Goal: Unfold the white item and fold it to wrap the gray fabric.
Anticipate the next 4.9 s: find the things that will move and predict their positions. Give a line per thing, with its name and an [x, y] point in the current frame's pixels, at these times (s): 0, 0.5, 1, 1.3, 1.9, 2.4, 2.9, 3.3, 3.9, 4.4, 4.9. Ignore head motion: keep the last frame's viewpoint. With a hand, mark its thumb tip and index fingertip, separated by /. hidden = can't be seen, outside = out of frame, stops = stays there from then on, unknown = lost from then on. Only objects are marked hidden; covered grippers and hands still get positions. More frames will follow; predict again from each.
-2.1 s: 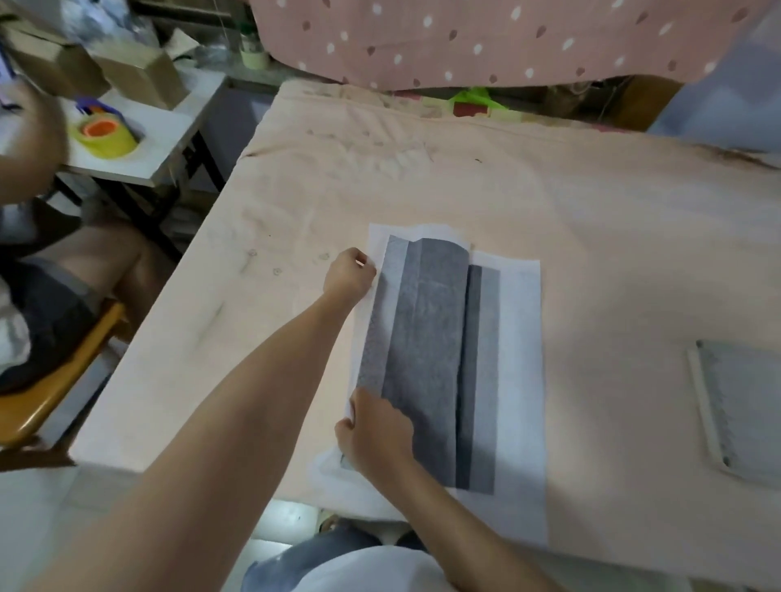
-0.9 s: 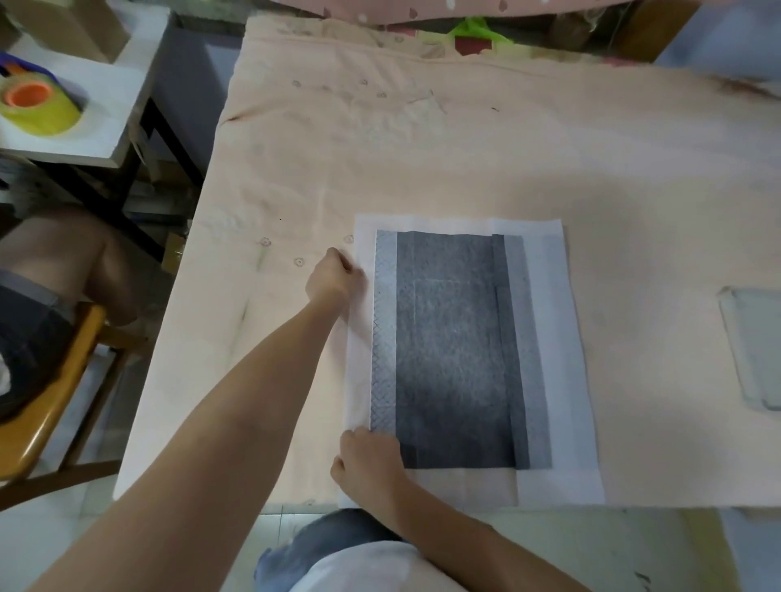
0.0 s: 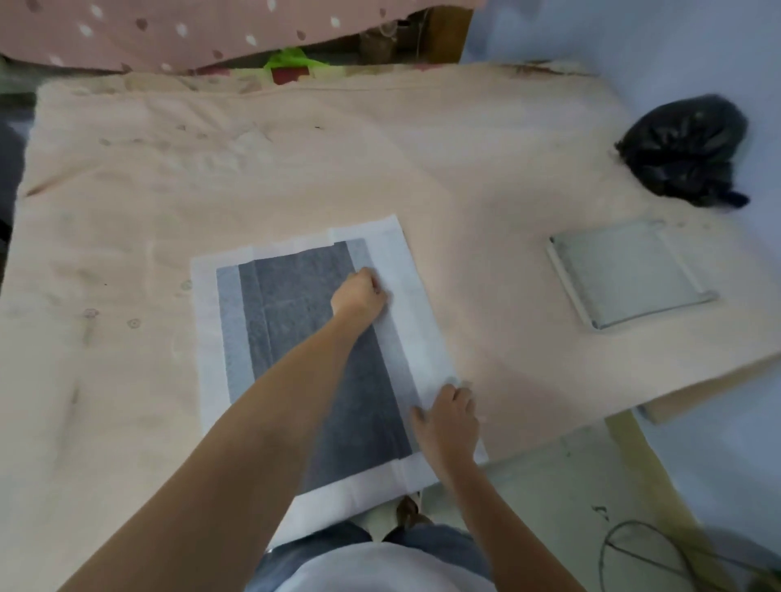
white pad with gray fabric center: [320, 364] [320, 362] [326, 361] [348, 357] [376, 337] [405, 324] [411, 323] [410, 333] [407, 336] [404, 343] [404, 349]
left hand: [380, 289]/[372, 288] [426, 295]/[379, 279] [395, 278]/[392, 279] [435, 255]/[434, 259] [502, 253]/[504, 256] [522, 257]/[524, 254] [517, 256]/[526, 249] [529, 255]/[518, 247] [457, 376]/[454, 349] [407, 483]/[383, 436] [385, 507]/[382, 455]
right hand: [417, 401]/[444, 388] [423, 391]/[440, 400] [431, 385]/[448, 391] [479, 365]/[494, 373] [558, 352]/[563, 357] [586, 345]/[590, 352] [583, 351]/[585, 357] [580, 352]/[582, 359] [514, 411]/[511, 374] [484, 482]/[474, 417] [486, 465]/[475, 419]

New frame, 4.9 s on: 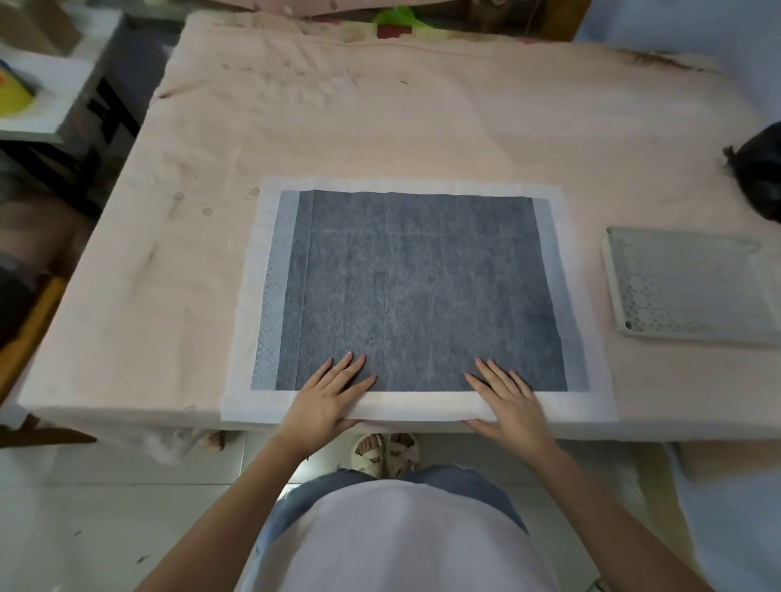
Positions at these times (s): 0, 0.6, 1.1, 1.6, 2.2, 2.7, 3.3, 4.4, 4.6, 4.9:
white pad with gray fabric center: [417, 290] [424, 291] [427, 334] [462, 248] [423, 275] [412, 271] [416, 265] [421, 286] [423, 292] [426, 282]
left hand: [360, 419]/[371, 376] [338, 393]/[335, 392] [324, 364]/[324, 367] [328, 80]/[309, 100] [336, 133]/[337, 138] [358, 161]/[350, 138] [390, 291]/[385, 266] [375, 410]/[368, 385] [366, 400]/[368, 396] [353, 347]/[352, 349]
right hand: [466, 420]/[469, 376] [509, 395]/[502, 391] [551, 382]/[548, 397] [644, 106]/[644, 131] [485, 137]/[488, 141] [465, 168]/[470, 145] [449, 284]/[454, 265] [456, 421]/[456, 393] [468, 409]/[463, 407] [484, 356]/[480, 362]

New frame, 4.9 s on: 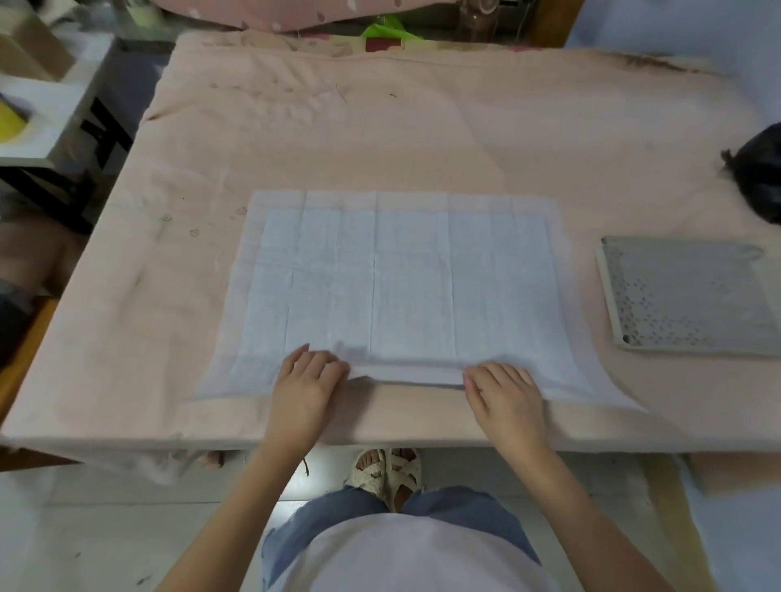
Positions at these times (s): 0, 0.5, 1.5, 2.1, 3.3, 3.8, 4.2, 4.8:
white pad with gray fabric center: [412, 299] [409, 278] [406, 268] stops
left hand: [338, 369]/[338, 370] [345, 280]/[339, 283] [376, 315]/[367, 289] [378, 313]/[367, 289] [386, 316]/[381, 296] [280, 306]/[274, 285] [263, 301]/[257, 283] [369, 204]/[364, 179]
right hand: [474, 374]/[470, 380] [457, 285]/[460, 291] [406, 316]/[415, 286] [512, 316]/[523, 289] [396, 304]/[403, 279] [399, 308]/[401, 285] [399, 305]/[400, 284] [446, 223]/[447, 197]

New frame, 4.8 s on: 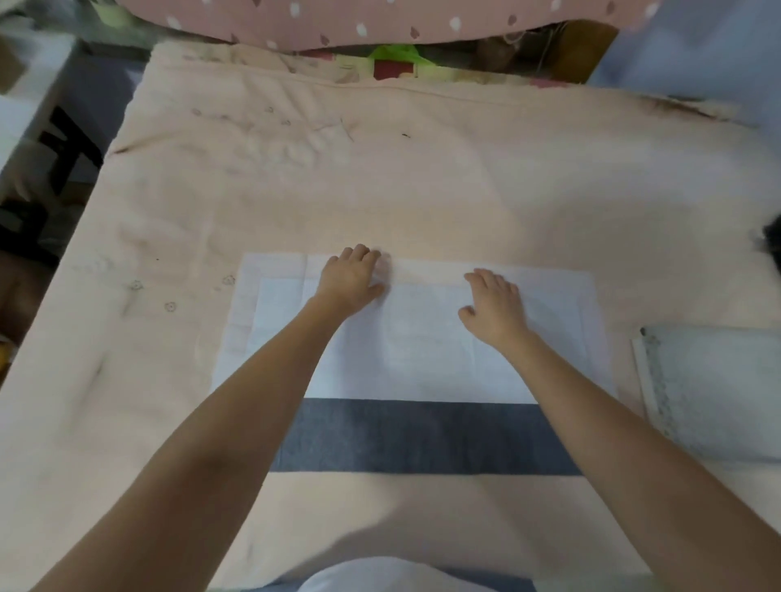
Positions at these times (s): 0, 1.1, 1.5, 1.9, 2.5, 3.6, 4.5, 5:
white pad with gray fabric center: [415, 364] [434, 381] [432, 405] [425, 406] stops
left hand: [381, 282]/[375, 248] [374, 298]/[376, 294] [367, 376]/[369, 368] [379, 420]/[372, 393] [390, 365]/[383, 334] [392, 365]/[382, 329] [376, 364]/[370, 328] [315, 363]/[308, 329]
right hand: [468, 306]/[469, 273] [499, 308]/[505, 306] [503, 388]/[506, 386] [494, 424]/[498, 413] [392, 362]/[406, 329] [562, 369]/[574, 339] [385, 372]/[399, 336] [385, 375]/[396, 338]

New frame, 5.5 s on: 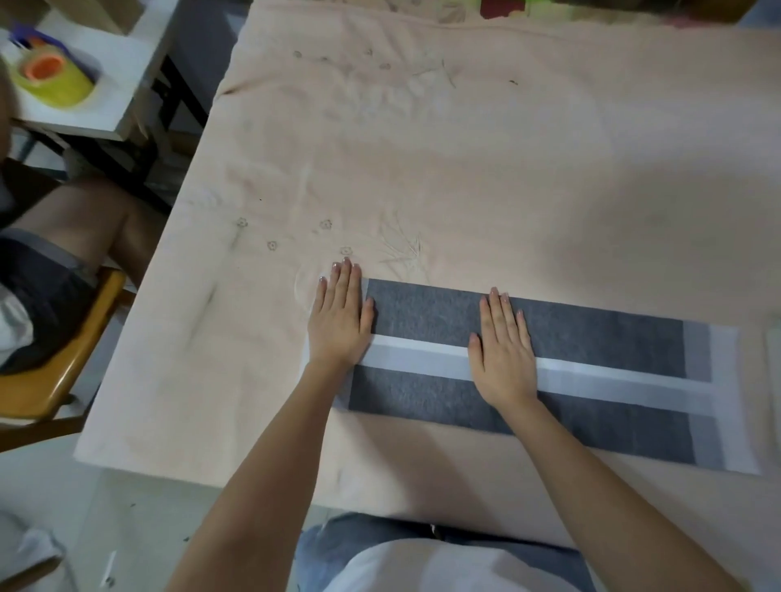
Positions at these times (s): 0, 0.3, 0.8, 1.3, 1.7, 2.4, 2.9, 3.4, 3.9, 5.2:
white pad with gray fabric center: [519, 373] [519, 373] [519, 380] [518, 376] [546, 381] [598, 385] [592, 382] [585, 378] stops
left hand: [365, 296]/[350, 266] [325, 292]/[308, 266] [341, 295]/[327, 305] [342, 287]/[337, 294] [365, 281]/[365, 286] [527, 305]/[523, 318] [503, 313]/[499, 300] [481, 341]/[468, 307] [473, 336]/[467, 304] [446, 336]/[433, 301]
right hand: [478, 334]/[488, 299] [420, 356]/[438, 317] [320, 417]/[342, 371] [321, 423]/[341, 379] [371, 372]/[380, 365] [520, 412]/[516, 416] [540, 417]/[538, 439] [516, 360]/[524, 337] [478, 325]/[484, 292] [523, 331]/[537, 299]

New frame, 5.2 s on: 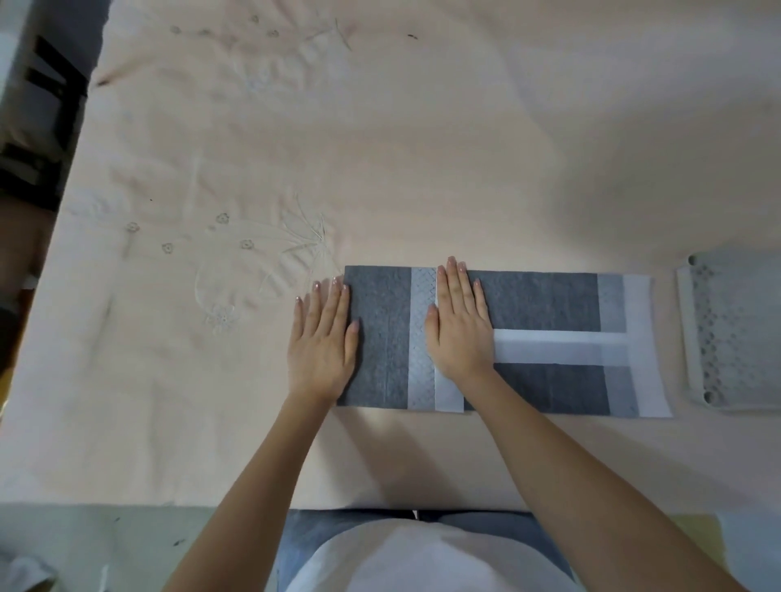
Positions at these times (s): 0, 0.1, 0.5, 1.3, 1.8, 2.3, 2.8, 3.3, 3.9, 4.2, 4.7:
white pad with gray fabric center: [500, 342] [500, 342] [500, 342] [500, 342] [500, 342] [500, 342] [510, 345] [502, 354] [448, 341] [442, 340] [440, 338]
left hand: [353, 321]/[340, 285] [367, 343]/[361, 309] [365, 347]/[361, 312] [366, 348]/[360, 314] [452, 322]/[449, 294] [621, 315]/[607, 287] [660, 310]/[632, 269] [641, 279]/[633, 287] [459, 282]/[458, 285] [448, 291]/[442, 284] [478, 315]/[463, 274]
right hand: [435, 304]/[448, 269] [434, 305]/[449, 268] [413, 317]/[432, 279] [419, 349]/[434, 313] [547, 377]/[566, 350] [642, 405]/[695, 396] [659, 401]/[678, 414] [650, 399]/[661, 409] [484, 427]/[495, 420] [462, 430]/[477, 422] [493, 315]/[506, 277]

